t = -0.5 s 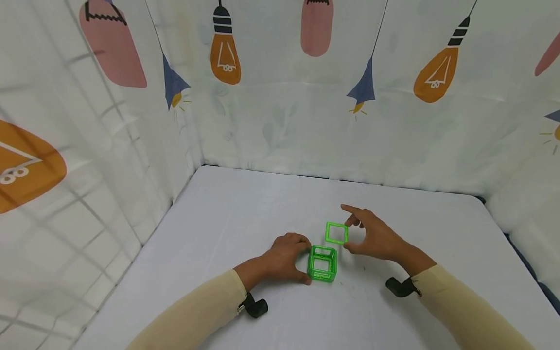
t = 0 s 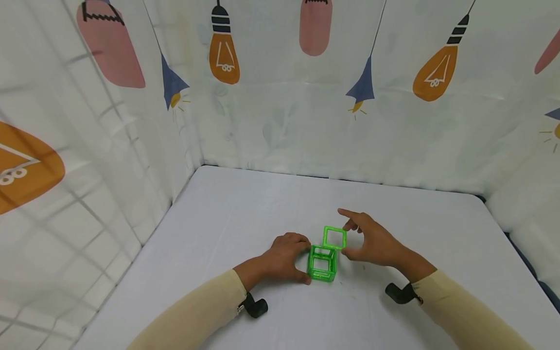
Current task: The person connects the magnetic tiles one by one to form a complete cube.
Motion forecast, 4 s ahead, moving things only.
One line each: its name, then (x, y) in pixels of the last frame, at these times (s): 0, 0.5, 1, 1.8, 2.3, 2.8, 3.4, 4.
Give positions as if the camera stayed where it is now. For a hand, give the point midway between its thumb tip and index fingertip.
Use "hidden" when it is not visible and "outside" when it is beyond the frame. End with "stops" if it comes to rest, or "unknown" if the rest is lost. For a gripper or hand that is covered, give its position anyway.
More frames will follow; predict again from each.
light green square magnetic tile: (334, 238) (330, 243) (328, 249) (323, 257) (323, 258) (322, 257) (323, 256) hidden
right hand: (333, 232) (329, 239) (326, 244) (321, 251) stops

